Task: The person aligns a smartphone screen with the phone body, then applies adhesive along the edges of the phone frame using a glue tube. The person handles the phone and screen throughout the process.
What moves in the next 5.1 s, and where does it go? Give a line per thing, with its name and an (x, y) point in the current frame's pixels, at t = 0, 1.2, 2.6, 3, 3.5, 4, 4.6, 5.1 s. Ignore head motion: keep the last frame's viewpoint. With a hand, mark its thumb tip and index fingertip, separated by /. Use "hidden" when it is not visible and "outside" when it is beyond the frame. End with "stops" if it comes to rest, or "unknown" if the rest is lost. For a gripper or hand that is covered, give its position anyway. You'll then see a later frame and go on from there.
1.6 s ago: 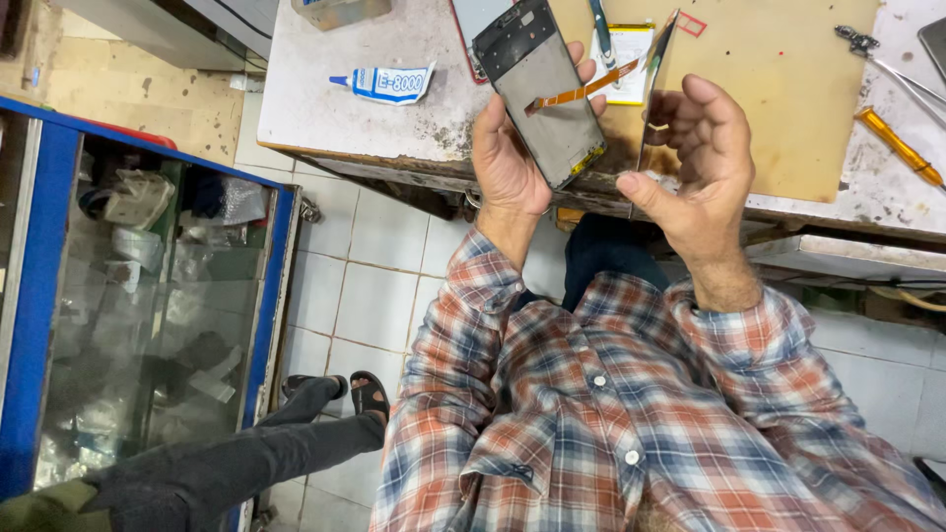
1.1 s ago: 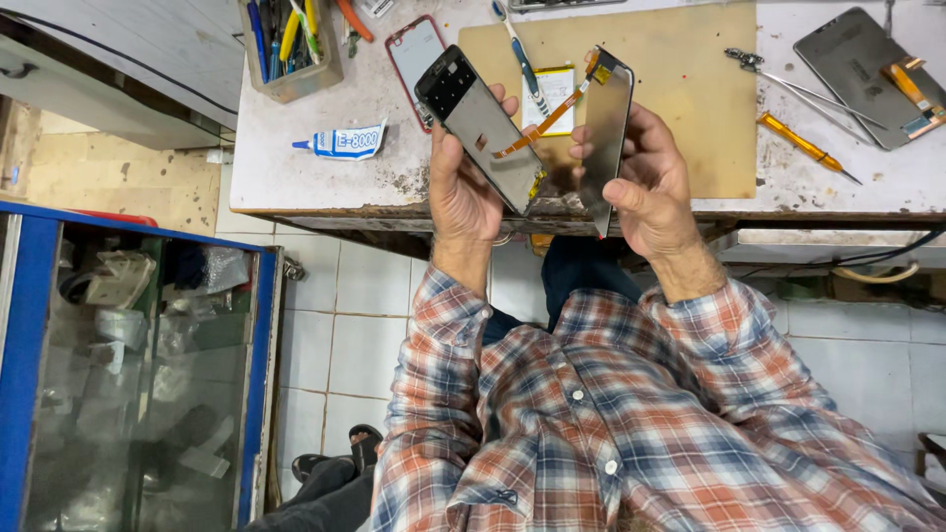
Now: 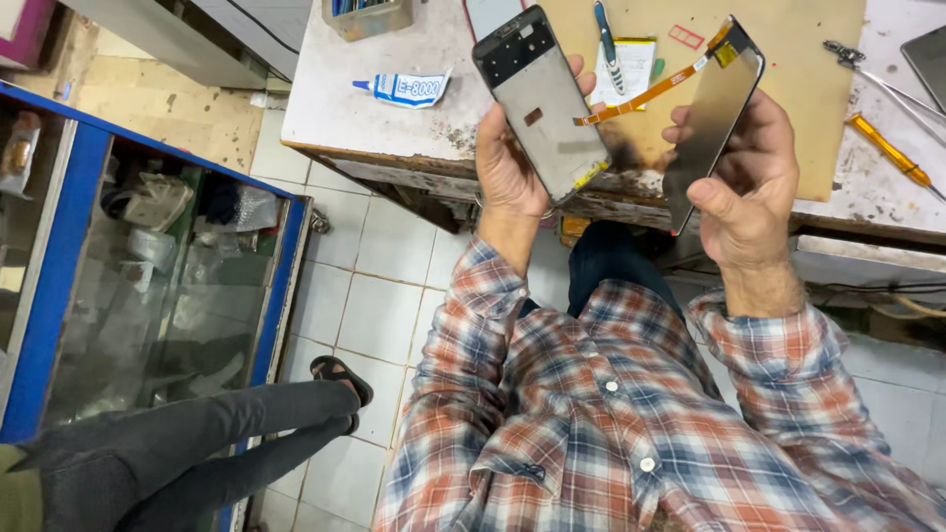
phone body frame: (542, 106) (555, 98) (580, 153) (587, 152) (585, 145) (590, 160) (597, 196) (586, 183)
phone screen with orange flex cable: (712, 124) (727, 120) (694, 160) (679, 171) (655, 149) (634, 162) (605, 182) (589, 173)
left hand: (495, 102)/(548, 48) (544, 85)/(542, 46) (558, 104)/(624, 120) (566, 105)/(625, 113) (569, 112)/(613, 112) (572, 133)/(612, 128) (576, 137)/(626, 136) (549, 128)/(612, 128)
right hand: (696, 185)/(732, 90) (717, 158)/(737, 98) (721, 176)/(694, 130) (715, 175)/(674, 146) (685, 160)/(623, 155) (669, 181)/(599, 167) (659, 167)/(595, 157) (634, 217)/(615, 139)

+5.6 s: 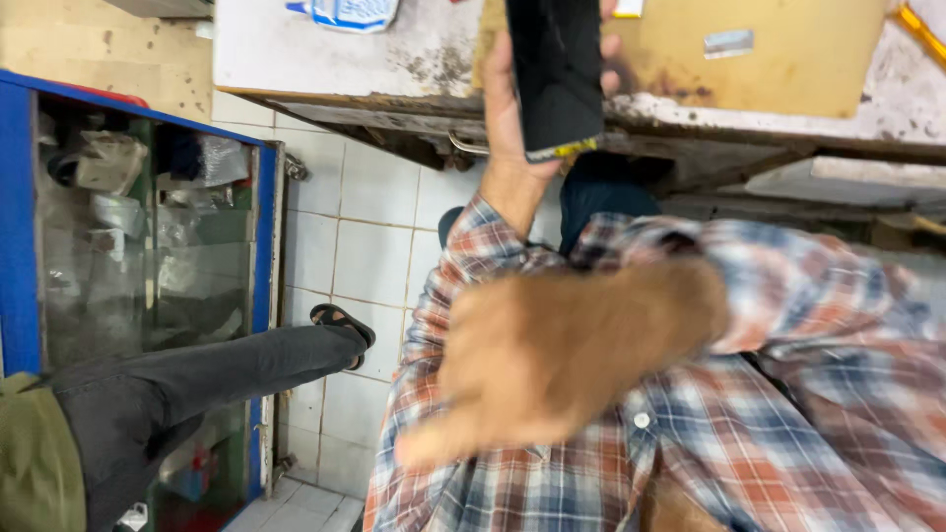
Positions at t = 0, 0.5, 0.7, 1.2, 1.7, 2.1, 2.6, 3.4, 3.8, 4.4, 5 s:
phone body frame: (554, 74) (526, 71) (531, 75) (536, 75) (532, 75) (529, 77) (521, 86) (560, 225) (553, 240) (574, 235) (575, 235)
phone screen with orange flex cable: (556, 62) (531, 61) (533, 67) (538, 67) (533, 67) (529, 73) (521, 84) (560, 223) (552, 238) (575, 235) (576, 233)
left hand: (493, 32)/(573, 4) (482, 57)/outside (486, 63)/(539, 16) (492, 69)/(532, 15) (490, 69)/(521, 24) (489, 73)/(530, 38) (462, 70)/(528, 23) (555, 239)/(583, 208) (547, 260)/(577, 220) (571, 244)/(586, 230) (575, 241)/(583, 232)
right hand: (438, 457)/(383, 460) (499, 75)/outside (501, 61)/outside (516, 62)/outside (512, 76)/outside (503, 75)/outside (552, 60)/outside (576, 179)/(575, 143) (583, 188)/(576, 164) (603, 195)/(605, 170) (606, 198)/(610, 165)

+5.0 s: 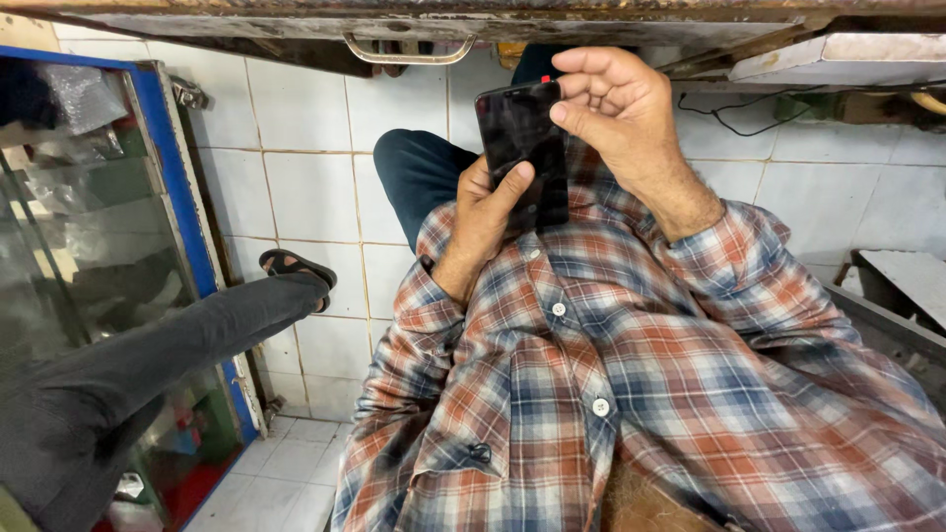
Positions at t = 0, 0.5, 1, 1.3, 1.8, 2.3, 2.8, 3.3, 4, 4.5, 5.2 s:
phone body frame: (525, 160) (518, 158) (448, 111) outside outside outside (432, 67) (452, 148) (475, 193) (485, 198) (489, 195)
phone screen with orange flex cable: (525, 158) (516, 158) (447, 108) outside outside outside (428, 69) (450, 149) (470, 196) (483, 199) (493, 192)
left hand: (525, 168)/(534, 154) (510, 170)/(524, 152) (411, 106)/(433, 78) (444, 34)/outside outside outside (338, 63)/(459, 13) (383, 136)/(471, 103) (420, 184)/(493, 167) (435, 186)/(500, 168) (497, 214)/(487, 168)
right hand: (556, 109)/(557, 62) (534, 104)/(531, 62) (555, 187)/(577, 125) (508, 80)/outside (466, 72)/outside outside outside (459, 66)/(454, 46) (474, 138)/(465, 122) (498, 134)/(497, 128) (504, 189)/(491, 118)

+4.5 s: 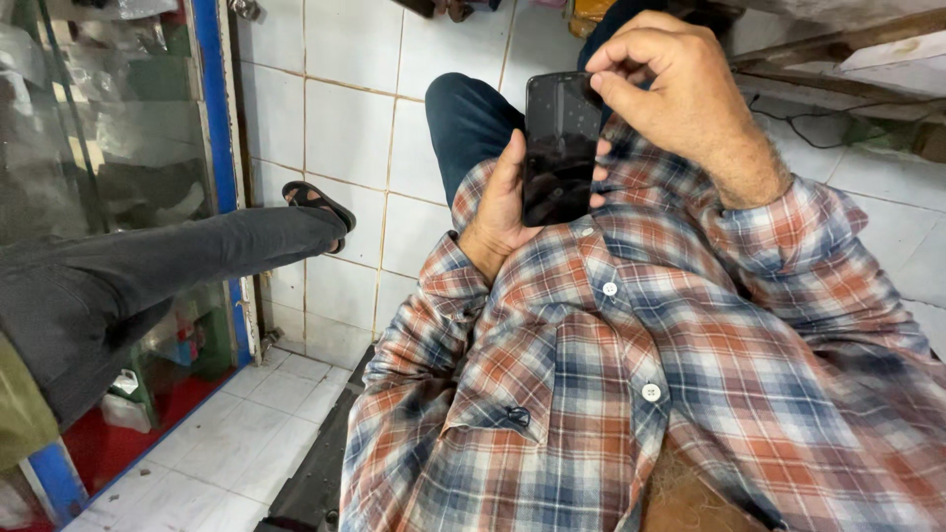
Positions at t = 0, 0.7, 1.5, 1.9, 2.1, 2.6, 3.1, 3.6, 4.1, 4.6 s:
phone body frame: (560, 151) (573, 143) (600, 116) (608, 116) (608, 116) (585, 120) (608, 118) (605, 122) (584, 128) (543, 140)
phone screen with orange flex cable: (560, 149) (577, 140) (625, 126) (637, 126) (641, 126) (629, 116) (639, 127) (615, 127) (593, 128) (544, 138)
left hand: (512, 127)/(583, 121) (575, 165)/(572, 117) (624, 171)/(571, 117) (629, 170)/(570, 113) (630, 169)/(570, 114) (605, 167)/(563, 114) (621, 174)/(573, 115) (622, 177)/(574, 120) (588, 171)/(568, 118) (495, 130)/(566, 103)
right hand: (598, 77)/(599, 69) (595, 135)/(599, 53) (653, 111)/(637, 56) (668, 108)/(634, 55) (673, 108)/(638, 55) (674, 115)/(649, 46) (661, 125)/(651, 32) (651, 130)/(639, 46) (600, 134)/(612, 60) (582, 71)/(575, 48)

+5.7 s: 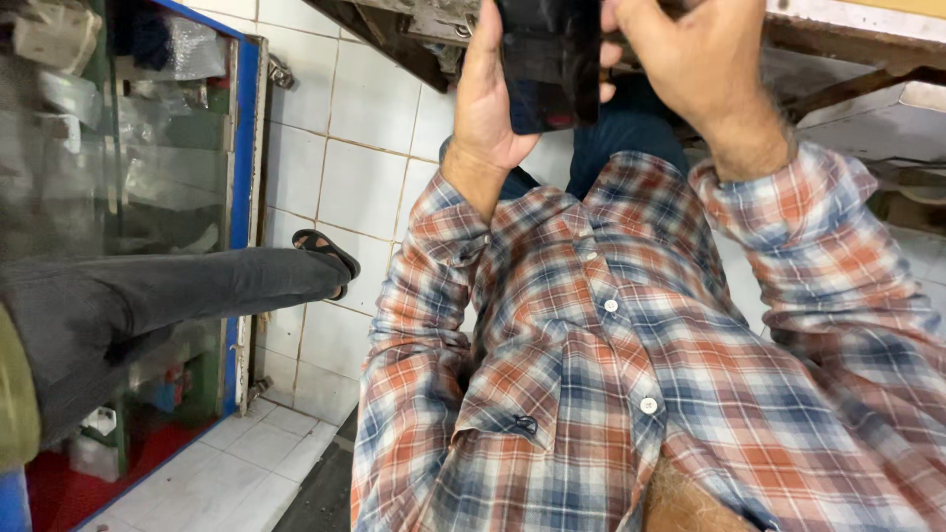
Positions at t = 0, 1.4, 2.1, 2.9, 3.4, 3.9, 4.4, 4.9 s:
phone body frame: (550, 53) outside outside outside outside outside outside outside
phone screen with orange flex cable: (551, 52) outside outside outside outside outside outside outside
left hand: (485, 23)/(571, 14) (776, 3)/outside outside outside outside outside outside outside
right hand: (627, 19)/(617, 5) outside outside outside outside outside outside outside

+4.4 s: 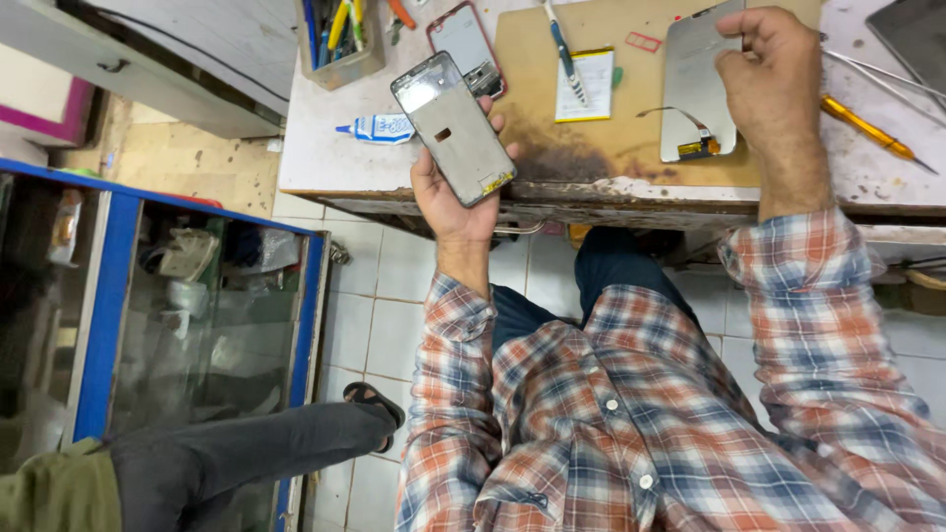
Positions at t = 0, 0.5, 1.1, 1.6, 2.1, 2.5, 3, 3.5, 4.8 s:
phone body frame: (454, 129) (508, 106) (381, 236) (389, 263) (453, 234) (459, 236) (475, 250) (561, 243) (486, 190)
phone screen with orange flex cable: (701, 81) (681, 96) (676, 121) stops
blue and white E-8000 glue tube: (383, 129) (383, 129) (383, 129) (467, 121) (647, 358) (636, 375) (640, 314) (660, 237) (665, 228)
left hand: (420, 149)/(454, 102) (465, 110)/(520, 80) (345, 250)/(384, 204) (346, 269)/(384, 223) (477, 251)/(442, 216) (488, 251)/(454, 215) (500, 271)/(476, 223) (536, 248)/(549, 197) (438, 175)/(489, 138)
right hand: (714, 60)/(713, 29) (716, 80)/(714, 60) (439, 145)/(420, 136) (478, 150)/(467, 144) (631, 325)/(601, 310) (621, 384)/(587, 358) (654, 305)/(624, 298) (663, 214)/(652, 200) (659, 209)/(653, 195)

